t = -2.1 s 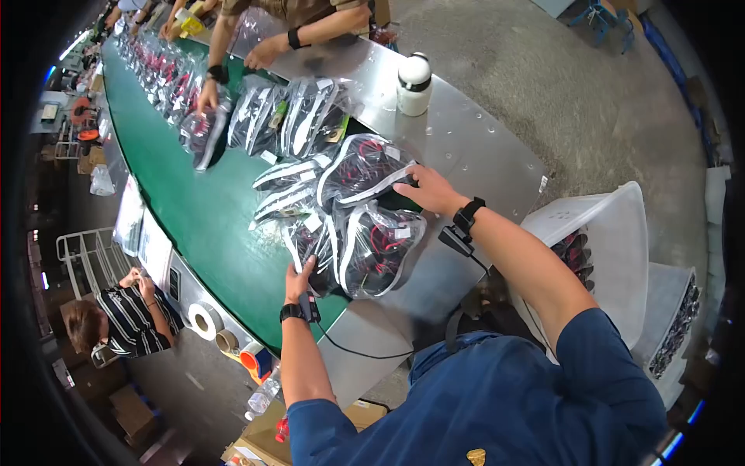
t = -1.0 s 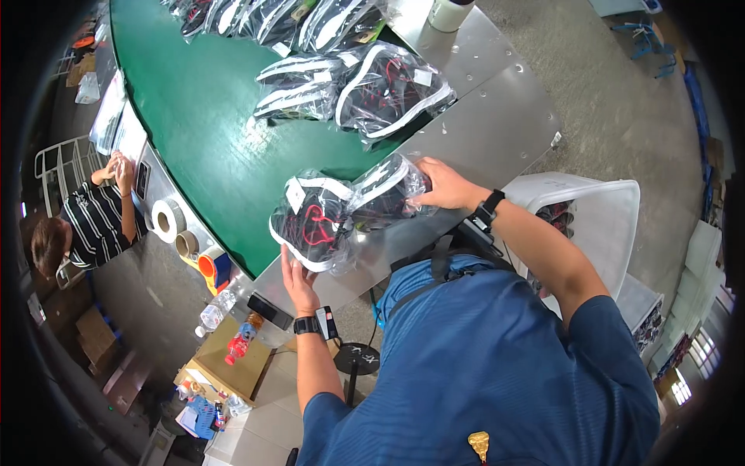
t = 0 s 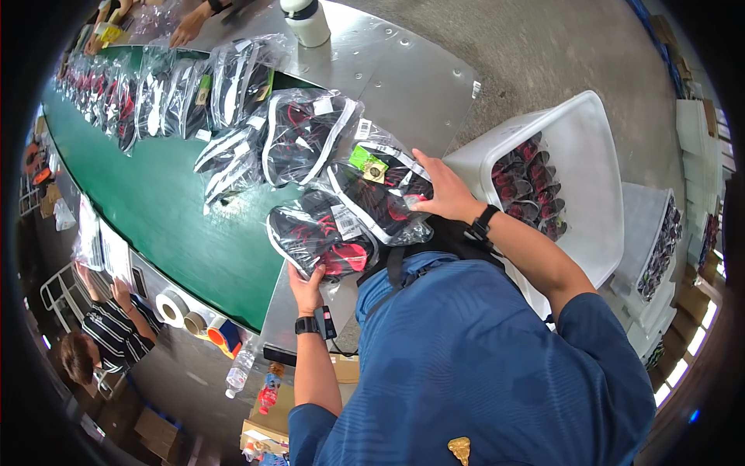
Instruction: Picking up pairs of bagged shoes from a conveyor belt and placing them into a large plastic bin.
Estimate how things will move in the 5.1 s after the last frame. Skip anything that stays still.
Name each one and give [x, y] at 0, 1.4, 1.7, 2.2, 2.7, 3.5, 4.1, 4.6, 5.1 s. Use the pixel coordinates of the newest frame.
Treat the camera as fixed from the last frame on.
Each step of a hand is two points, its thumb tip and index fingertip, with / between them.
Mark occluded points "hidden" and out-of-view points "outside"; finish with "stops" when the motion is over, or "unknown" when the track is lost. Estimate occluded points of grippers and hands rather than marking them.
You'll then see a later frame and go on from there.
bagged pair of black and red shoes: [320, 236] [524, 224] [530, 227] [525, 236] [548, 254] hidden hidden hidden hidden
bagged pair of black and red shoes: [382, 190] [556, 285] [560, 279] [579, 269] [579, 269] hidden hidden hidden hidden
bagged pair of black and red shoes: [233, 161] [233, 161] [233, 161] [233, 161] [233, 161] [233, 161] [268, 202] [276, 227] [295, 253]
bagged pair of black and red shoes: [309, 137] [309, 137] [309, 137] [309, 137] [309, 137] [309, 137] [324, 159] stops
left hand: [324, 267]/[300, 248] [522, 220]/[518, 207] [529, 226]/[526, 214] [520, 233]/[517, 233] [547, 244]/[537, 233] [376, 233]/[368, 226] [272, 204]/[279, 202] [270, 251]/[275, 231] [345, 295]/[351, 292]
right hand: [415, 207]/[416, 154] [545, 292]/[534, 296] [552, 289]/[542, 294] [551, 263]/[537, 256] [558, 261]/[551, 252] [537, 201]/[527, 201] [346, 120]/[362, 123] [357, 137]/[363, 135] [351, 142]/[353, 105]

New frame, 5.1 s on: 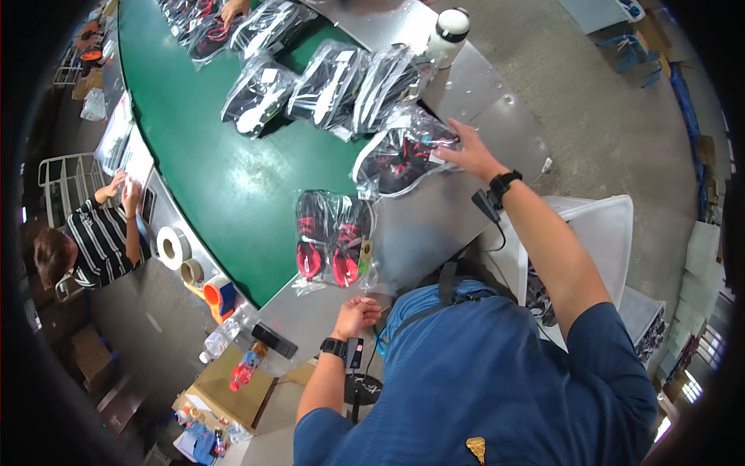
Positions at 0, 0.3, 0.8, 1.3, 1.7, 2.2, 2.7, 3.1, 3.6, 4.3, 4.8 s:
bagged pair of black and red shoes: [333, 239] [333, 239] [337, 230] [351, 226] [351, 226] [341, 213] [327, 217] [325, 210] [326, 186] [564, 245] [589, 298]
bagged pair of black and red shoes: [405, 155] [404, 153] [463, 183] [469, 185] [454, 195] [448, 224] stops
bagged pair of black and red shoes: [390, 87] [390, 87] [390, 87] [390, 87] [390, 87] [390, 87] [440, 93] [484, 108] [489, 101] [578, 293] [573, 344]
left hand: [367, 299]/[373, 297] [298, 269]/[293, 265] [309, 241]/[300, 233] [411, 207]/[391, 186] [443, 210]/[444, 202] [316, 235]/[292, 219] [309, 235]/[307, 232] [302, 229]/[300, 222] [283, 197]/[297, 193] [571, 250]/[571, 209] [597, 296]/[608, 288]
right hand: [441, 155]/[453, 121] [440, 169]/[445, 155] [482, 244]/[482, 232] [485, 197]/[502, 169] [459, 243]/[489, 187] [475, 133]/[491, 123] [454, 98]/[469, 71] [512, 155]/[519, 124] [521, 110]/[509, 106] [581, 308]/[584, 296] [572, 359]/[581, 345]

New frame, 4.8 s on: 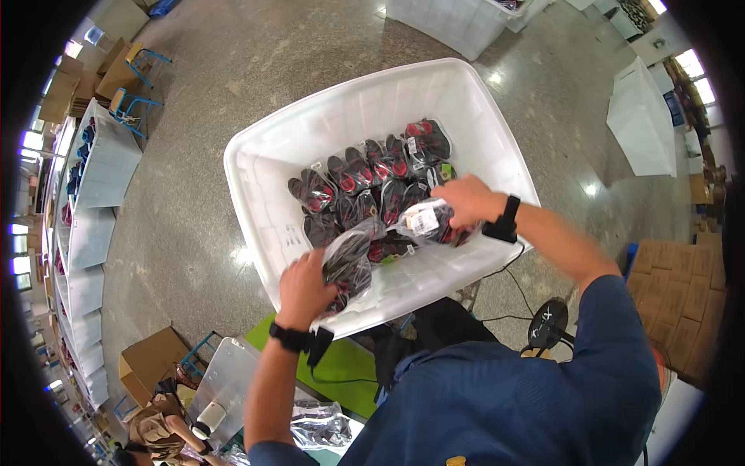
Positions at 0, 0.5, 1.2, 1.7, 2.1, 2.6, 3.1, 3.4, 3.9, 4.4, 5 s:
bagged pair of black and red shoes: [347, 266] [341, 163] hidden hidden hidden hidden hidden hidden hidden hidden hidden
bagged pair of black and red shoes: [433, 221] [383, 142] hidden hidden hidden hidden hidden hidden hidden hidden hidden
bagged pair of black and red shoes: [270, 440] [270, 440] [270, 440] [286, 420] [277, 450] [288, 423] [286, 434] [281, 429] [295, 359] [406, 251] hidden
bagged pair of black and red shoes: outside outside outside [302, 455] outside [352, 439] [328, 439] [319, 444] [289, 424] [323, 326] hidden
left hand: [330, 284]/[319, 252] [336, 295]/[327, 284] [358, 454]/[351, 453] [304, 454]/[316, 441] outside/[316, 464] [390, 448]/[394, 443] [329, 461]/[338, 457] outside/[320, 461] [292, 455]/[257, 440] [295, 345]/[294, 316] [288, 349]/[286, 336]
right hand: [455, 222]/[435, 200] [401, 192]/[393, 173] [309, 373]/[301, 364] [268, 425]/[264, 398] [276, 454]/[255, 452] [273, 417]/[266, 410] [276, 453]/[279, 445] [263, 449]/[265, 437] [321, 385]/[288, 354] [426, 241]/[407, 229] [369, 212]/[356, 195]

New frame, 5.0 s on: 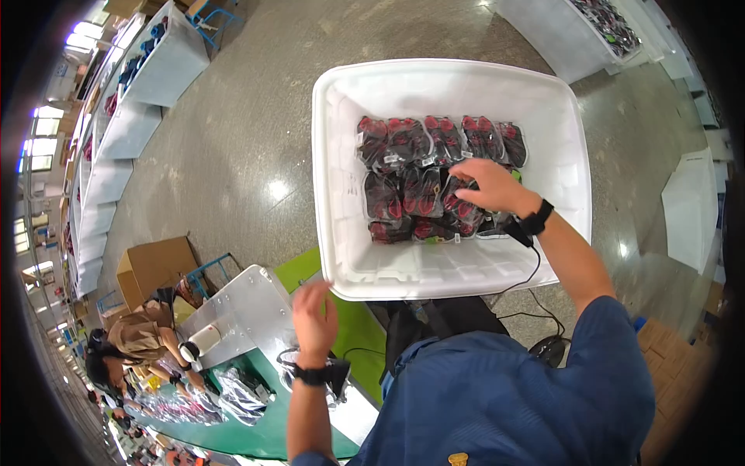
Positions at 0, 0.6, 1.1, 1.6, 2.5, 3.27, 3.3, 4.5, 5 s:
bagged pair of black and red shoes: [297, 370] [297, 370] [297, 364] [293, 379] [286, 339] [289, 335] [287, 334] [313, 327] [493, 238]
bagged pair of black and red shoes: [242, 391] [242, 391] [242, 391] [242, 391] [256, 373] [277, 384] [282, 389] [311, 360] [343, 314]
left hand: [327, 303]/[331, 288] [338, 398]/[329, 399] [321, 380]/[326, 369] [302, 387]/[300, 383] [252, 383]/[243, 386] [289, 401]/[265, 407] [294, 407]/[270, 413] [305, 390]/[292, 375] [331, 335]/[317, 298]
right hand: [460, 195]/[452, 174] [357, 310]/[352, 297] [306, 378]/[296, 352] [297, 367]/[286, 341] [305, 335]/[293, 312] [307, 331]/[307, 317] [307, 331]/[307, 318] [336, 322]/[336, 317] [511, 264]/[516, 233]

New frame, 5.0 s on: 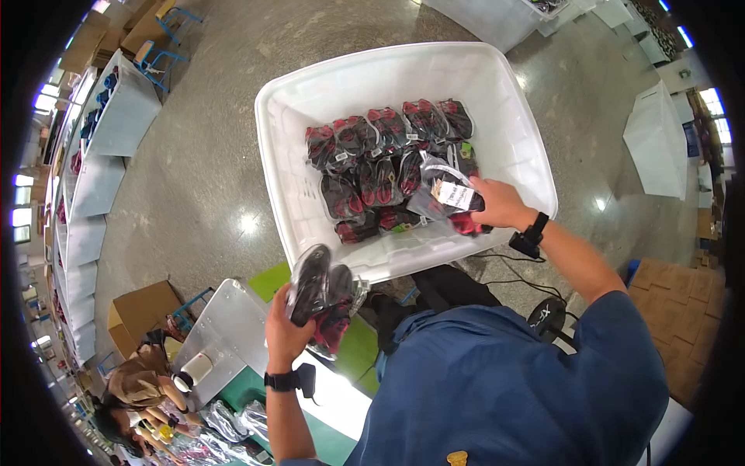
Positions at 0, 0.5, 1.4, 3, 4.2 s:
bagged pair of black and red shoes: [448, 192] [398, 195] hidden hidden [382, 183]
bagged pair of black and red shoes: [320, 301] [333, 211] hidden hidden [342, 202]
bagged pair of black and red shoes: [256, 428] [256, 428] [256, 428] [318, 405] [421, 214]
left hand: [310, 322]/[289, 286] [328, 195]/[344, 173] [357, 411]/[355, 411] [338, 411]/[330, 417] [381, 291]/[375, 283]
right hand: [474, 214]/[471, 185] [414, 176]/[390, 158] [347, 261]/[336, 247] [348, 329]/[335, 319] [454, 201]/[450, 202]

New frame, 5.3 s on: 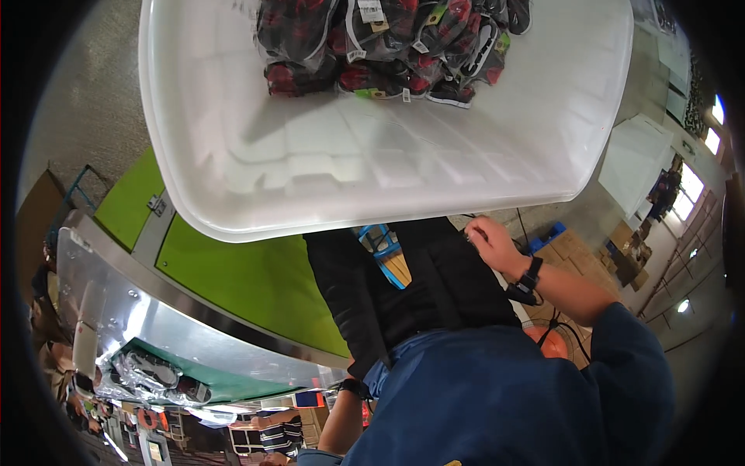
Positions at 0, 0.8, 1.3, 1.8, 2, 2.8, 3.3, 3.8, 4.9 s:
left hand: [361, 353]/[370, 347] [387, 373]/[392, 370] [373, 322]/[372, 317] [352, 312]/[343, 304] [356, 318]/[345, 314] [339, 338]/[332, 331] [369, 201]/[367, 192] [373, 213]/[369, 207] [143, 386]/[133, 382]
right hand: [471, 232]/[468, 227] [505, 262]/[498, 255] [480, 241]/[473, 234] [465, 225]/[467, 217] [441, 205]/[456, 184] [470, 158]/[456, 143] [443, 186]/[431, 174] [447, 209]/[438, 185] [415, 236]/[408, 223]

